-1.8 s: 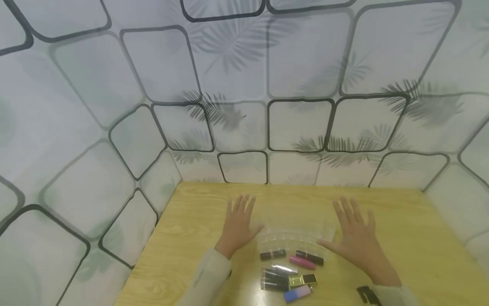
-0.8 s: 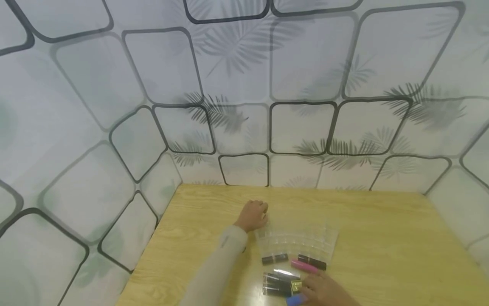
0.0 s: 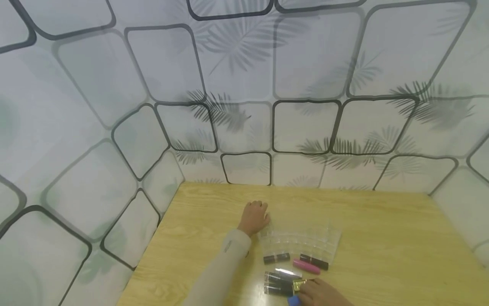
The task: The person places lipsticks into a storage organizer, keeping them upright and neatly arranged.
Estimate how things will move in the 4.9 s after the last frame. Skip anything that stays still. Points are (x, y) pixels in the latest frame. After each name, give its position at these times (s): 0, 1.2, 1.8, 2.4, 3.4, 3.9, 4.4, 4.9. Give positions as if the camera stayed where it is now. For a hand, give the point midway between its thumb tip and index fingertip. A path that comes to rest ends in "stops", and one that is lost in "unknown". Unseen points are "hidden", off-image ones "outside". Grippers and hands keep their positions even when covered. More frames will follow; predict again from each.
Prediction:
blue and pink gradient lipstick: (296, 300) (300, 295) (305, 246) (313, 229) (338, 231) (337, 234) (335, 238) (334, 238)
right hand: (297, 303) (302, 292) (308, 246) (315, 229) (337, 232) (336, 234) (332, 234) (332, 234)

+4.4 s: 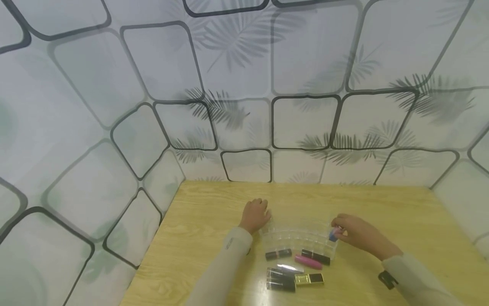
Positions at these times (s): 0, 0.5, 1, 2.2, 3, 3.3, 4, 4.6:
right hand: (333, 230) (333, 230) (330, 232) (305, 255) (308, 280) (308, 280) (308, 281) (309, 277)

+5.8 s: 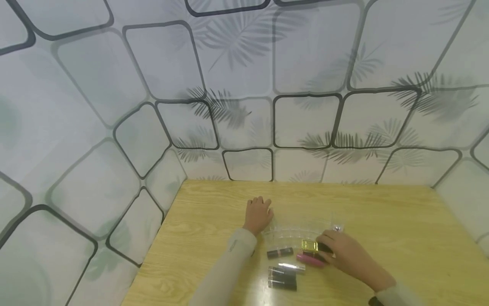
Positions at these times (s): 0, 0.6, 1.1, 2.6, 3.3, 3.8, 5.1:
gold and black square lipstick: (316, 246) (318, 229) (318, 229) (329, 227) stops
right hand: (317, 248) (320, 230) (314, 230) (326, 225) (323, 223) (321, 222) (322, 227)

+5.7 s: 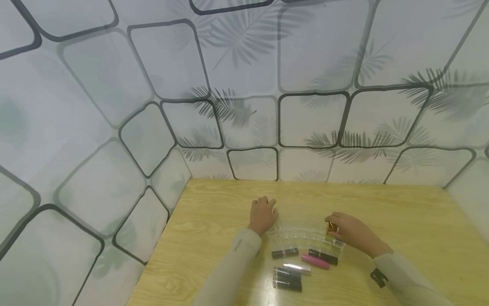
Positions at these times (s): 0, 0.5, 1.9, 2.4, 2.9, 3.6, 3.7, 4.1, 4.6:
right hand: (327, 228) (326, 228) (324, 225) (322, 227) (319, 232) (316, 240) (315, 241) (313, 248) (309, 256)

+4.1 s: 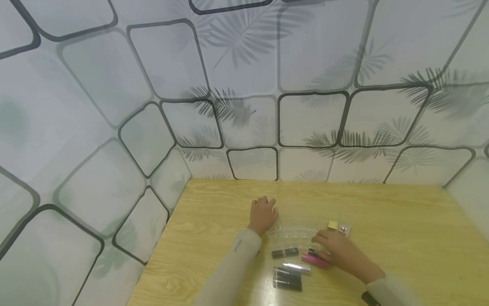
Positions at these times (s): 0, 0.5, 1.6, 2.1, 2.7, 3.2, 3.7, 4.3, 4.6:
hot pink lipstick: (315, 261) (315, 261) (307, 258) (307, 258) (306, 259) (305, 261) (306, 262) (308, 255) (311, 252)
right hand: (313, 247) (309, 255) (305, 261) (305, 261) (306, 262) (304, 263) (305, 264) (307, 256) (309, 253)

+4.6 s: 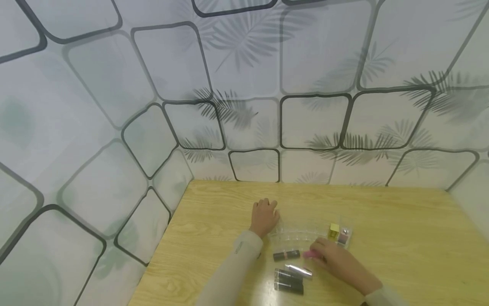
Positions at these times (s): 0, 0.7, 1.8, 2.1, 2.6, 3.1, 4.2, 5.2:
hot pink lipstick: (313, 254) (321, 231) stops
right hand: (311, 256) (318, 232) (322, 230) (320, 230) (319, 232) (319, 232) (320, 230) (328, 258)

